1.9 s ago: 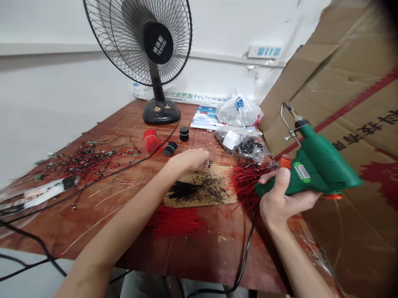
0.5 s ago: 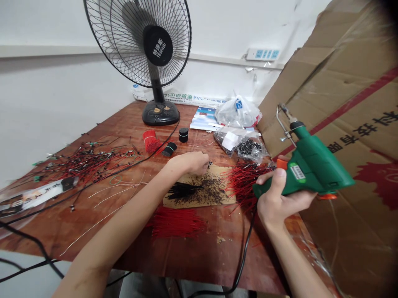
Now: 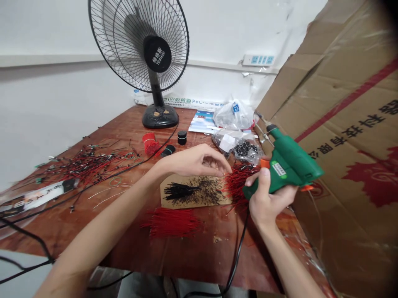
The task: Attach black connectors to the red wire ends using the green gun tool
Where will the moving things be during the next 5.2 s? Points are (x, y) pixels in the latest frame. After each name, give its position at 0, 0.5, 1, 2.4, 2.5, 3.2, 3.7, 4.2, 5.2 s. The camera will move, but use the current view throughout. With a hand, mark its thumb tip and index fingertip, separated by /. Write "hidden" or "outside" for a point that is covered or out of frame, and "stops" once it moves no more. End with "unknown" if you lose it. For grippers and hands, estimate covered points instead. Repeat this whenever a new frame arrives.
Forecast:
green soldering gun: (286, 161) (263, 162) (264, 164) (276, 165) (276, 165) (268, 167) (266, 166) (267, 166) (244, 165)
left hand: (224, 176)/(231, 174) (206, 195)/(203, 195) (204, 196)/(200, 194) (204, 197)/(202, 199) (204, 196)/(201, 197) (175, 191)/(178, 191) (175, 192)/(176, 196) (178, 190)/(180, 193) (193, 184)/(193, 186)
right hand: (263, 167)/(271, 168) (242, 171)/(243, 177) (242, 172)/(248, 173) (250, 172)/(253, 175) (250, 173)/(258, 173) (248, 176)/(265, 174) (247, 175)/(264, 176) (246, 174)/(254, 174) (227, 176)/(237, 176)

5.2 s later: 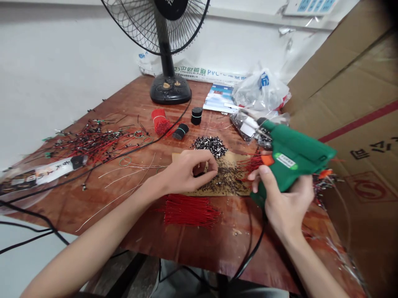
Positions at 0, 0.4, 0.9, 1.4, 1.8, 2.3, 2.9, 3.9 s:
green soldering gun: (290, 154) (268, 157) (269, 155) (262, 158) (265, 157) (286, 155) (289, 153) (296, 242)
left hand: (215, 172)/(214, 174) (218, 175)/(216, 176) (216, 177)/(216, 179) (231, 186)/(230, 178) (223, 173)/(228, 170) (223, 186)/(217, 181) (225, 185)/(219, 182) (214, 172)/(209, 175)
right hand: (261, 166)/(275, 167) (244, 174)/(259, 168) (244, 176)/(258, 167) (237, 179)/(253, 169) (243, 174)/(256, 168) (261, 164)/(271, 162) (263, 163)/(272, 161) (280, 246)/(272, 239)

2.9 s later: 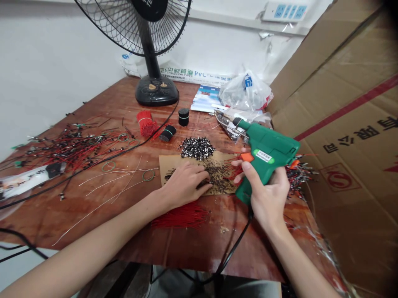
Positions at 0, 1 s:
green soldering gun: (266, 151) (276, 235)
left hand: (212, 185)/(207, 183) (201, 172)/(197, 176)
right hand: (244, 162)/(252, 160) (262, 240)/(256, 234)

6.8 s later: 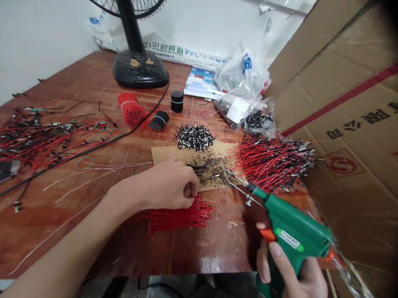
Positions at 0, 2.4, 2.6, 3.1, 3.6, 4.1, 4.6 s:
green soldering gun: (291, 232) (289, 232) (289, 232) (288, 231) (281, 223) (279, 221) (279, 220)
left hand: (186, 195)/(191, 201) (210, 175)/(207, 179) stops
right hand: (271, 241)/(269, 238) (271, 240)/(268, 234) (269, 241)/(268, 233) (268, 240)/(263, 232) (270, 236)/(267, 239) stops

